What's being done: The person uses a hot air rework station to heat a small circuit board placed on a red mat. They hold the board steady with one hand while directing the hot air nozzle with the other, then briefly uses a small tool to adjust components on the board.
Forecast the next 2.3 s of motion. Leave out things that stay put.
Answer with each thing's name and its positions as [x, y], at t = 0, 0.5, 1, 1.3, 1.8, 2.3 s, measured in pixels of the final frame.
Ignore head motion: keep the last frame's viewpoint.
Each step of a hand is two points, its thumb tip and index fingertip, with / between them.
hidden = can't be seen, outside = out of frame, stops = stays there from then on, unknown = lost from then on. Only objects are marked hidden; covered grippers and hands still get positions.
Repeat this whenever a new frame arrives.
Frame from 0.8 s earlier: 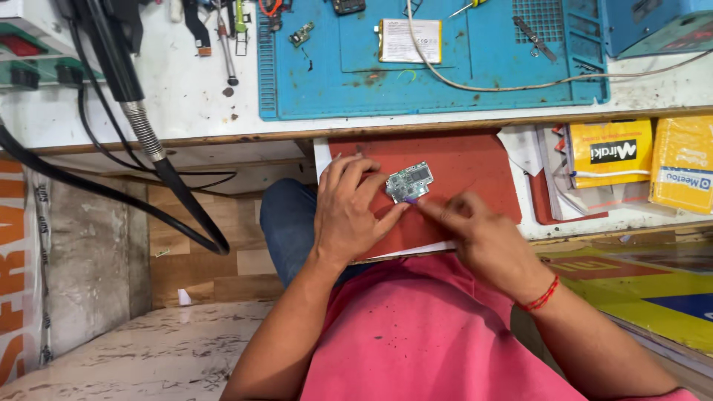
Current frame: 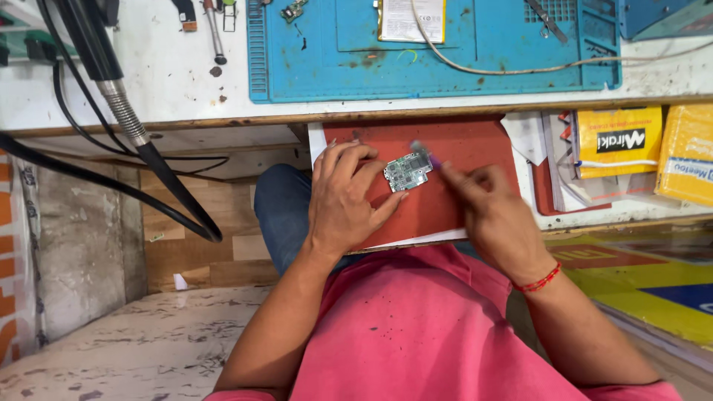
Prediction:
small purple-handled brush: [431, 160] [409, 195] [403, 193] [427, 174] [426, 166] [416, 161]
right hand: [469, 203]/[444, 168] [445, 225]/[417, 194] [446, 226]/[414, 192] [465, 208]/[437, 174] [460, 201]/[431, 164] [461, 208]/[429, 172]

